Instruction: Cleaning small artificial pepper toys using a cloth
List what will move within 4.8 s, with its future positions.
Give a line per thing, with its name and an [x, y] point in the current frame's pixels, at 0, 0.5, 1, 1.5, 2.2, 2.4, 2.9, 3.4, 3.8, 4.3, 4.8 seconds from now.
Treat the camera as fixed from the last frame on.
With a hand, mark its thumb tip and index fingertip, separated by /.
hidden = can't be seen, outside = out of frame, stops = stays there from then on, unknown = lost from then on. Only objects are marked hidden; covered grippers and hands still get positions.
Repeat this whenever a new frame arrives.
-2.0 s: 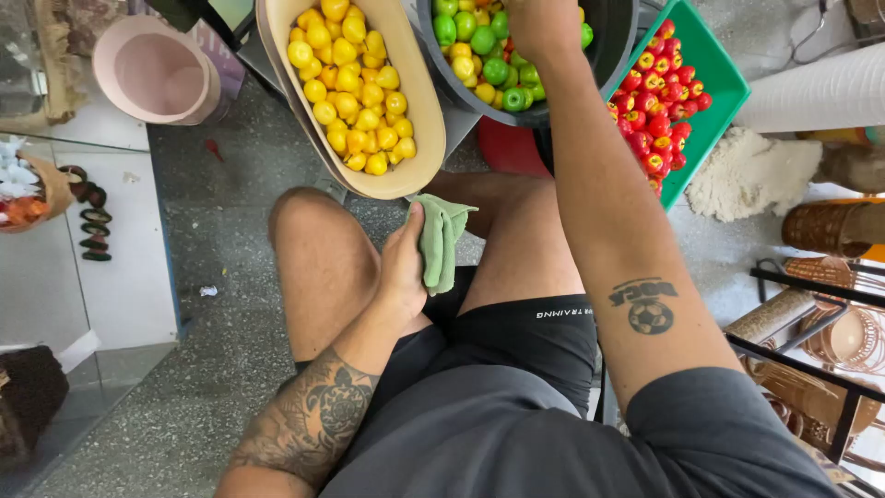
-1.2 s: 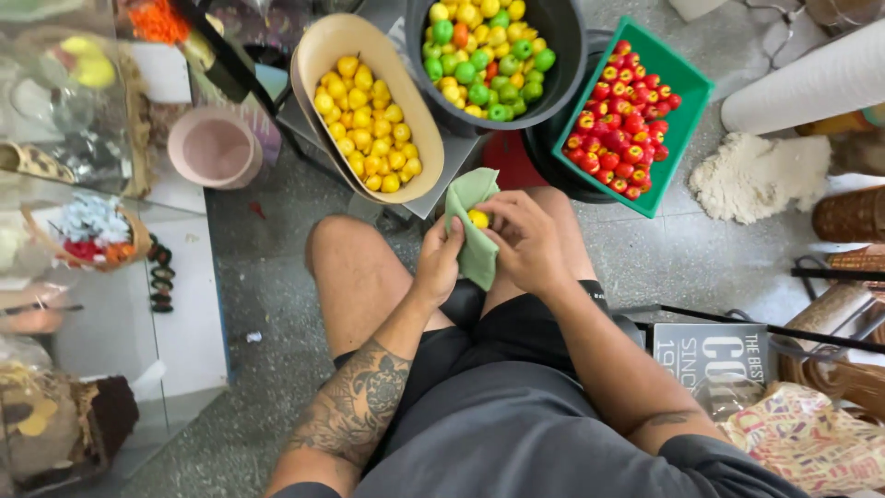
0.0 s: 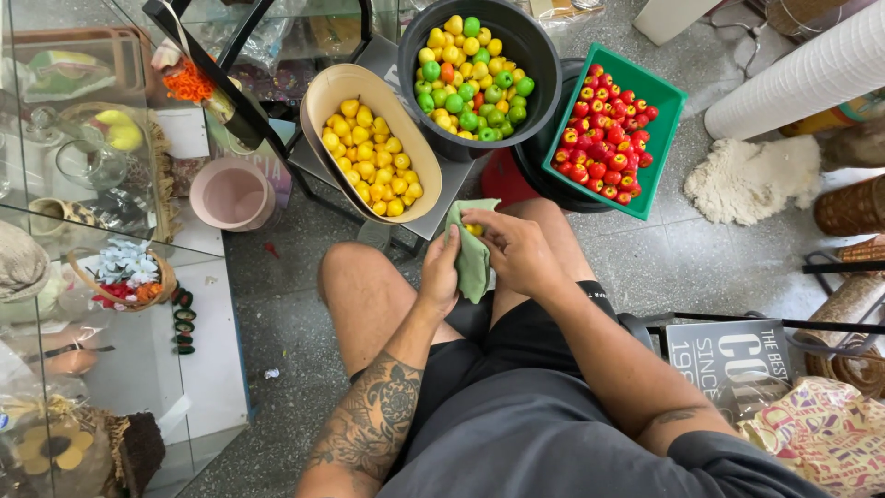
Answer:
left hand: [453, 217]/[471, 233] [467, 231]/[467, 224] [455, 224]/[467, 221] [447, 225]/[461, 231] [449, 222]/[461, 230] [447, 226]/[456, 234] [458, 221]/[463, 227] [457, 224]/[466, 233] [467, 221]/[477, 233] stops
right hand: [476, 234]/[464, 217] [481, 227]/[469, 212] [474, 233]/[463, 213] [474, 230]/[462, 213] [473, 226]/[452, 214] [467, 233]/[455, 218] [472, 231]/[462, 214] [473, 227]/[465, 210] [486, 231]/[480, 207] [486, 226]/[471, 208] [495, 224]/[476, 208]

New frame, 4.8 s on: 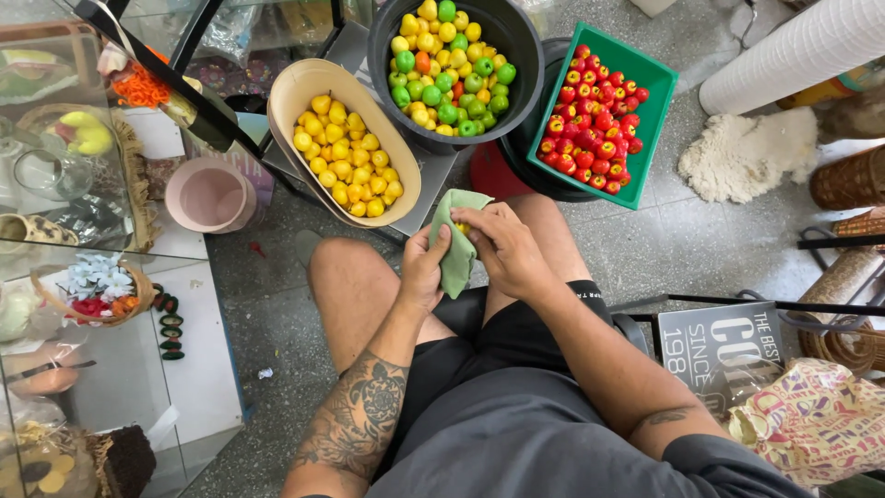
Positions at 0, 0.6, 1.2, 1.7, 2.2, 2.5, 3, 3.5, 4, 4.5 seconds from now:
light green cloth: [455, 242] [449, 242] [447, 241] [452, 242] [449, 245] [445, 249] [463, 258] [464, 270] [469, 266] [461, 262]
small yellow toy pepper: [462, 227] [456, 225] [459, 229] [459, 228] [460, 228] [453, 225] [445, 200] hidden hidden hidden
left hand: [447, 220]/[456, 229] [437, 219]/[447, 226] [440, 221]/[447, 229] [444, 222]/[452, 228] [443, 220]/[454, 230] [435, 217]/[447, 228] [468, 237]/[462, 238] [469, 253]/[458, 264] [472, 251]/[466, 254] [460, 244]/[457, 257]
right hand: [472, 229]/[452, 214] [458, 236]/[445, 212] [456, 238]/[445, 213] [463, 232]/[446, 218] [460, 230]/[447, 217] [456, 229]/[447, 213] [446, 210]/[446, 187] [391, 155]/[386, 143] [517, 206]/[518, 197] [483, 131]/[478, 133]

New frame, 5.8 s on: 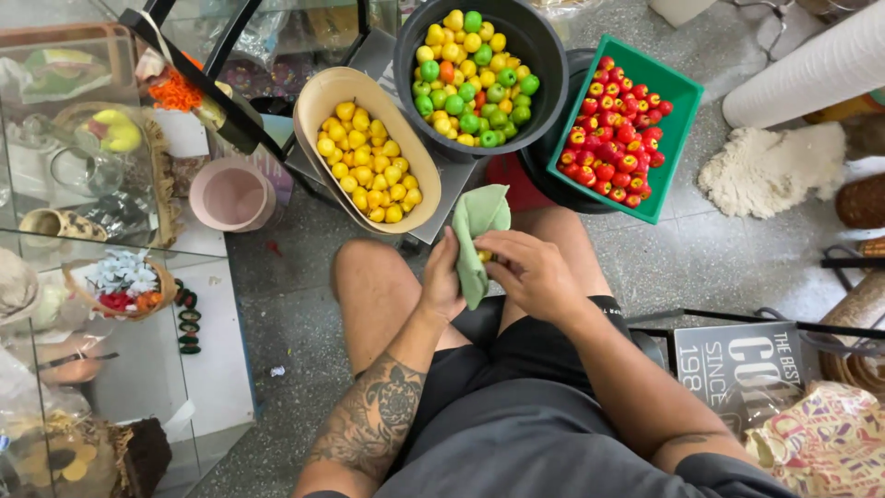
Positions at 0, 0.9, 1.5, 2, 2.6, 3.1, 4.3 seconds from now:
small yellow toy pepper: [484, 256] [481, 237] [482, 230] [481, 231] [480, 237] [482, 236] [474, 231]
left hand: [449, 228]/[473, 223] [474, 234]/[478, 227] [463, 231]/[473, 211] stops
right hand: [484, 263]/[477, 244] [481, 238]/[475, 226] [480, 238]/[480, 223] [480, 237]/[478, 219] [476, 241]/[474, 224] [476, 241]/[475, 225] [474, 231]/[464, 219]

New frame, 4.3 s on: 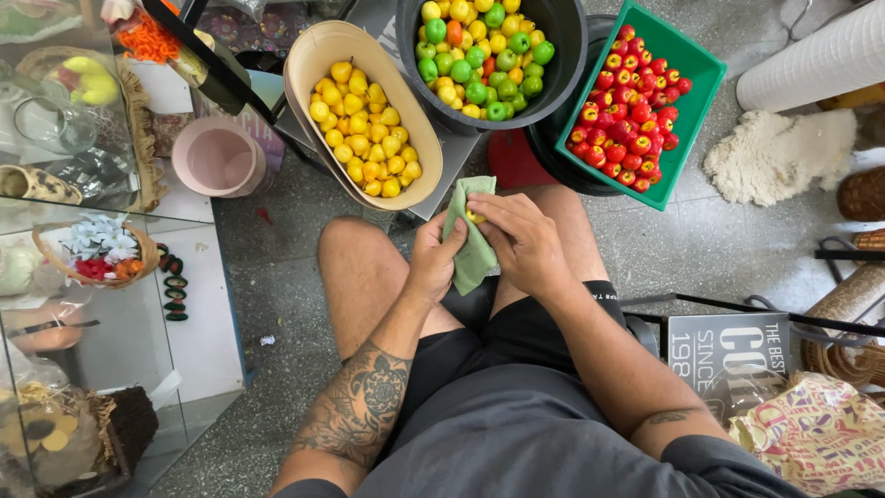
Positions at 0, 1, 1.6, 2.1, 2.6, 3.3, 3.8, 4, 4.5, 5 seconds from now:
left hand: [462, 215]/[473, 212] [465, 218]/[474, 210] [474, 226]/[468, 198] [471, 219]/[468, 192] [459, 218]/[459, 195] [460, 217]/[464, 199] [455, 218]/[460, 204] [456, 218]/[461, 203] [450, 217]/[459, 207] [447, 216]/[453, 204]

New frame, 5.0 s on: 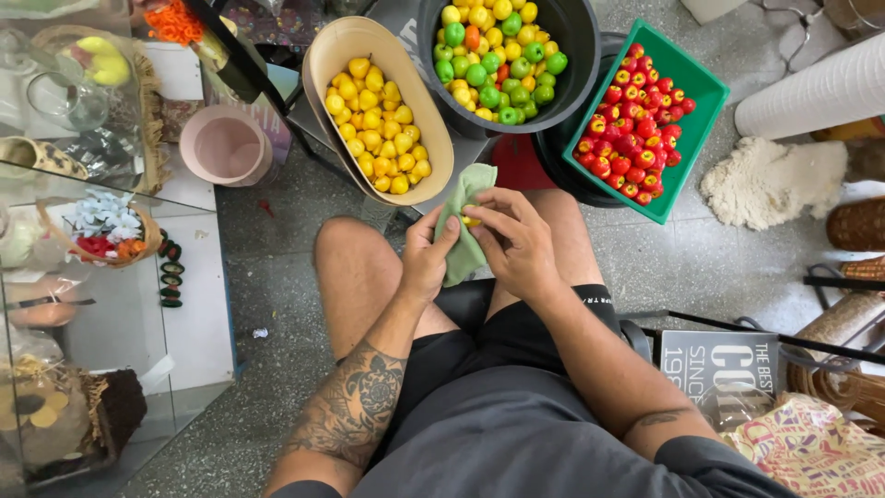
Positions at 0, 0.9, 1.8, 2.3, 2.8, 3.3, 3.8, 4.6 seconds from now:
left hand: [455, 214]/[462, 203] [456, 222]/[465, 199] [461, 217]/[466, 209] [463, 217]/[469, 210] [485, 228]/[476, 193] [457, 218]/[464, 211] [459, 217]/[465, 209] [466, 221]/[464, 210]

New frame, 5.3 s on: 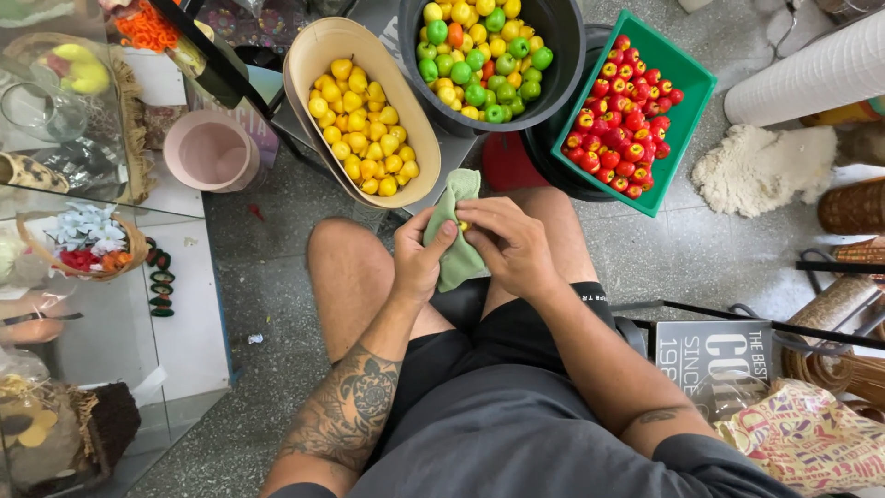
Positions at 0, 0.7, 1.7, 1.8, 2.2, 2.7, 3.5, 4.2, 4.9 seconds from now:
small yellow toy pepper: hidden hidden hidden hidden hidden hidden hidden [490, 211] [466, 214]
left hand: [452, 219]/[453, 210] [446, 210]/[446, 206] [442, 223]/[447, 226] [454, 226]/[454, 220] [454, 212]/[457, 219] [443, 218]/[450, 223] [435, 211]/[447, 214] [429, 206]/[454, 221] [448, 206]/[457, 201]
right hand: [461, 230]/[455, 214] [448, 227]/[445, 200] [352, 150]/[351, 151] [271, 187]/[272, 192] [383, 312]/[397, 317] [499, 121]/[495, 143] [495, 68]/[492, 39] [488, 218]/[490, 191] [462, 225]/[454, 216]

